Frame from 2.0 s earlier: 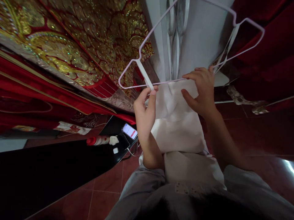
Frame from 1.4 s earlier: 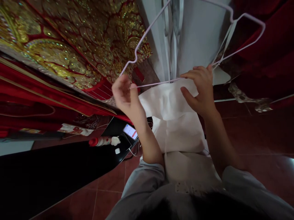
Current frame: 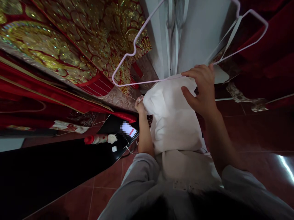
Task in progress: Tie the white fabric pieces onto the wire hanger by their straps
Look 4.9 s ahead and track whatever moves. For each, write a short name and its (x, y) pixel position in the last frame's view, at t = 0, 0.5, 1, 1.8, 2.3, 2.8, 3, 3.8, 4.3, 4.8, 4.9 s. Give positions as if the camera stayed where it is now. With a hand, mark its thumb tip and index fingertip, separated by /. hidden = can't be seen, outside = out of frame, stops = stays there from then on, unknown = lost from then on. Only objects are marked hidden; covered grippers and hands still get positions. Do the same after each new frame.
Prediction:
pink wire hanger: (188, 40) (192, 38) (192, 39) (188, 35) (183, 35) (199, 33) (200, 34) (199, 34) (208, 31) (205, 32) (203, 33)
left hand: (142, 95)/(141, 94) (135, 92)/(145, 91) (138, 95)/(138, 93) (130, 82)/(137, 86) (124, 80)/(133, 86) (128, 79)/(135, 85) (131, 80)/(139, 86) (138, 70)/(113, 45) (126, 61)/(127, 59) (125, 57)/(123, 56) (127, 58)/(126, 56)
right hand: (183, 88)/(180, 76) (184, 89)/(181, 76) (184, 89)/(181, 76) (224, 57)/(227, 45) (261, 30)/outside outside (265, 51)/(259, 23) (214, 68)/(217, 49) (208, 75)/(231, 40) (205, 74)/(229, 45) (202, 76)/(227, 46)

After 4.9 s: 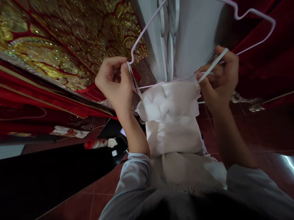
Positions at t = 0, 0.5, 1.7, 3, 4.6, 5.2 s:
pink wire hanger: (192, 42) (195, 41) (174, 41) (185, 46) (182, 42) (188, 38)
left hand: (124, 65)/(123, 64) (132, 56)/(128, 63) (113, 64)/(109, 63) (104, 81)/(99, 71) (132, 87)/(139, 91) (135, 87)/(141, 91)
right hand: (195, 80)/(216, 52) (195, 76)/(217, 45) (207, 51)/(209, 41) (179, 89)/(175, 83) (221, 29)/(228, 8) (210, 77)/(230, 56)

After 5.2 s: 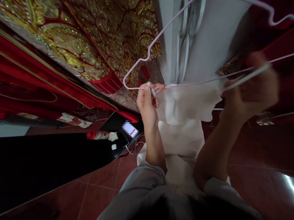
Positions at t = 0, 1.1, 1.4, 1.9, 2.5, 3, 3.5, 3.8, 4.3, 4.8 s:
pink wire hanger: (209, 42) (215, 45) (206, 45) (206, 45) (208, 45) (202, 49) (202, 49) (201, 49) (198, 47) (195, 46)
left hand: (148, 84)/(152, 88) (147, 67)/(143, 61) (144, 83)/(148, 85) (146, 82)/(148, 87) (147, 83)/(150, 89) (154, 90)/(154, 92) (108, 75)/(120, 62) (131, 85)/(134, 78) (143, 82)/(150, 89) (144, 82)/(150, 89)
right hand: (225, 83)/(250, 64) (190, 95)/(195, 84) (184, 95)/(189, 83) (281, 51)/(293, 42) (218, 76)/(224, 57) (191, 93)/(188, 94) (192, 94)/(189, 95) (193, 94)/(190, 96) (223, 86)/(227, 79) (250, 48)/(278, 6)

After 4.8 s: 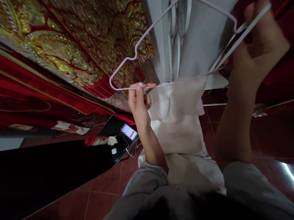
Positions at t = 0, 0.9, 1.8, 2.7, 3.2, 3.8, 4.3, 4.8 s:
pink wire hanger: (186, 45) (195, 48) (201, 44) (193, 45) (203, 44) (195, 48) (195, 48) (190, 46)
right hand: (239, 44)/(261, 3) (193, 92)/(197, 81) (185, 97)/(195, 77) unknown

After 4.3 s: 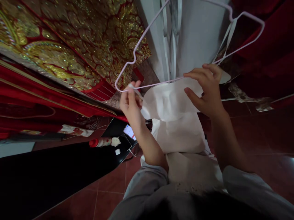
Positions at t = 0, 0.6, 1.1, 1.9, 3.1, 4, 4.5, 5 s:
pink wire hanger: (188, 44) (182, 43) (191, 40) (189, 43) (189, 41) (186, 44) (188, 43) (184, 43)
left hand: (130, 86)/(133, 84) (128, 86)/(136, 89) (132, 85)/(140, 89) (123, 93)/(105, 84) (131, 84)/(132, 85) (149, 93)/(151, 91) (109, 93)/(112, 85) (132, 84)/(137, 89)
right hand: (185, 91)/(182, 77) (212, 66)/(202, 55) (196, 59)/(197, 41) (193, 89)/(193, 74) (241, 61)/(264, 39) (180, 92)/(179, 79) (181, 94)/(180, 80) (196, 69)/(198, 52)

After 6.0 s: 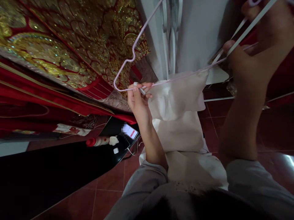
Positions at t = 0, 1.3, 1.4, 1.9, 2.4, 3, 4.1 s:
pink wire hanger: (195, 37) (191, 39) (198, 35) (198, 35) (204, 32) (196, 36) (191, 37)
left hand: (135, 83)/(139, 88) (135, 85)/(140, 87) (133, 89)/(136, 86) (137, 82)/(125, 69) (131, 65)/(130, 74) (129, 80)/(128, 84) (127, 81)/(123, 86)
right hand: (225, 51)/outside (193, 86)/(202, 56) (194, 86)/(204, 56) (193, 88)/(204, 56) (194, 87)/(203, 58) (259, 54)/(278, 33) (206, 46)/(232, 10)

